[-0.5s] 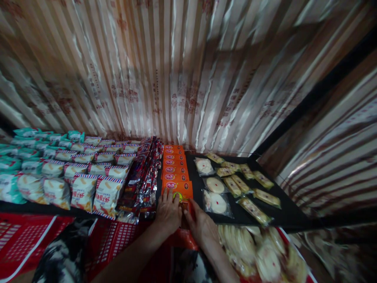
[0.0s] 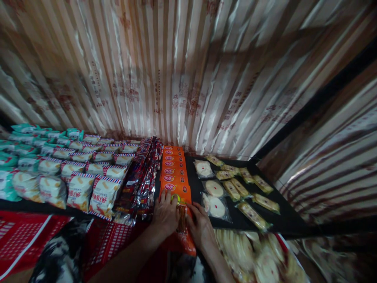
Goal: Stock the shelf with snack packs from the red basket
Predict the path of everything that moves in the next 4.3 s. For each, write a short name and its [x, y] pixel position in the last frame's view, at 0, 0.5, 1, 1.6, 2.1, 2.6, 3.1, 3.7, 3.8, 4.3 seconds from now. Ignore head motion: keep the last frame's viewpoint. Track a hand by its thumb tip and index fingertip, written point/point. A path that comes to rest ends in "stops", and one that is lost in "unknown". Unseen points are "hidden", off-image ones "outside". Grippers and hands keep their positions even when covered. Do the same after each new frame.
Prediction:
orange snack pack with clear window: [180, 222] [180, 220] [179, 216] [178, 212] [176, 213] [176, 207] [175, 211] [176, 207] [176, 208] [176, 212]
left hand: [177, 208]/[177, 196] [179, 202]/[177, 195] [180, 202]/[178, 191] [179, 201]/[177, 190] [176, 201]/[175, 190] [177, 203]/[176, 190] [177, 202]/[175, 190] [174, 190]/[174, 183] [175, 188]/[174, 179] [177, 188]/[174, 176]
right hand: [188, 213]/[188, 205] [187, 212]/[187, 205] [191, 188]/[190, 183] [187, 168]/[188, 167] [186, 167]/[186, 166] [187, 153]/[184, 151] [178, 168]/[175, 164] [186, 172]/[184, 169] [188, 169]/[187, 167] [195, 167]/[191, 165]

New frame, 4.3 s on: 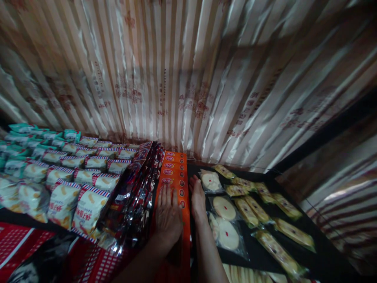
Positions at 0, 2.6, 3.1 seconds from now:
orange snack pack with clear window: [174, 238] [173, 248] [172, 246]

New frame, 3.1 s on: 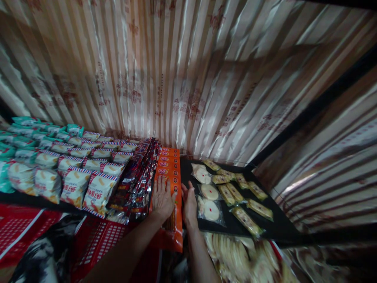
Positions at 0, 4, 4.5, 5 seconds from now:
right hand: [194, 189]/[190, 183] outside outside unknown

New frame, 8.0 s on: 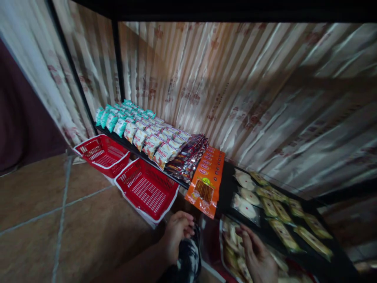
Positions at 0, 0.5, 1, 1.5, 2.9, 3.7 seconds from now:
left hand: [189, 223]/[191, 220] [132, 219]/[139, 214] [65, 176]/[73, 176] [62, 154]/[70, 156] [101, 124]/[107, 118] [101, 122]/[106, 116]

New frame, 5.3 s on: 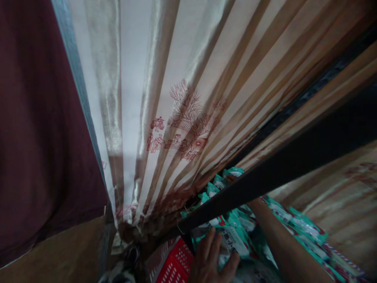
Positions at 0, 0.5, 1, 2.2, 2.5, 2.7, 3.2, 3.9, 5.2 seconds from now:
left hand: [228, 271]/[235, 254] outside outside outside outside outside outside outside outside

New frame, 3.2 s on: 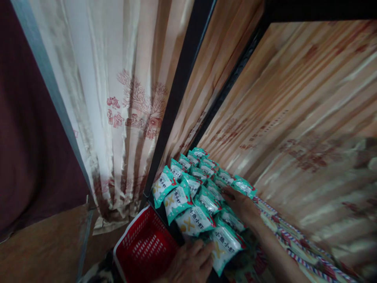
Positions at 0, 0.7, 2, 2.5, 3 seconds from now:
left hand: [212, 268]/[212, 256] [220, 273]/[219, 265] [218, 263]/[216, 259] [220, 273]/[218, 262] outside/[220, 267]
right hand: [224, 194]/[220, 191] [230, 188]/[226, 186] [235, 176]/[229, 179] [240, 187]/[238, 186] [232, 231]/[224, 225]

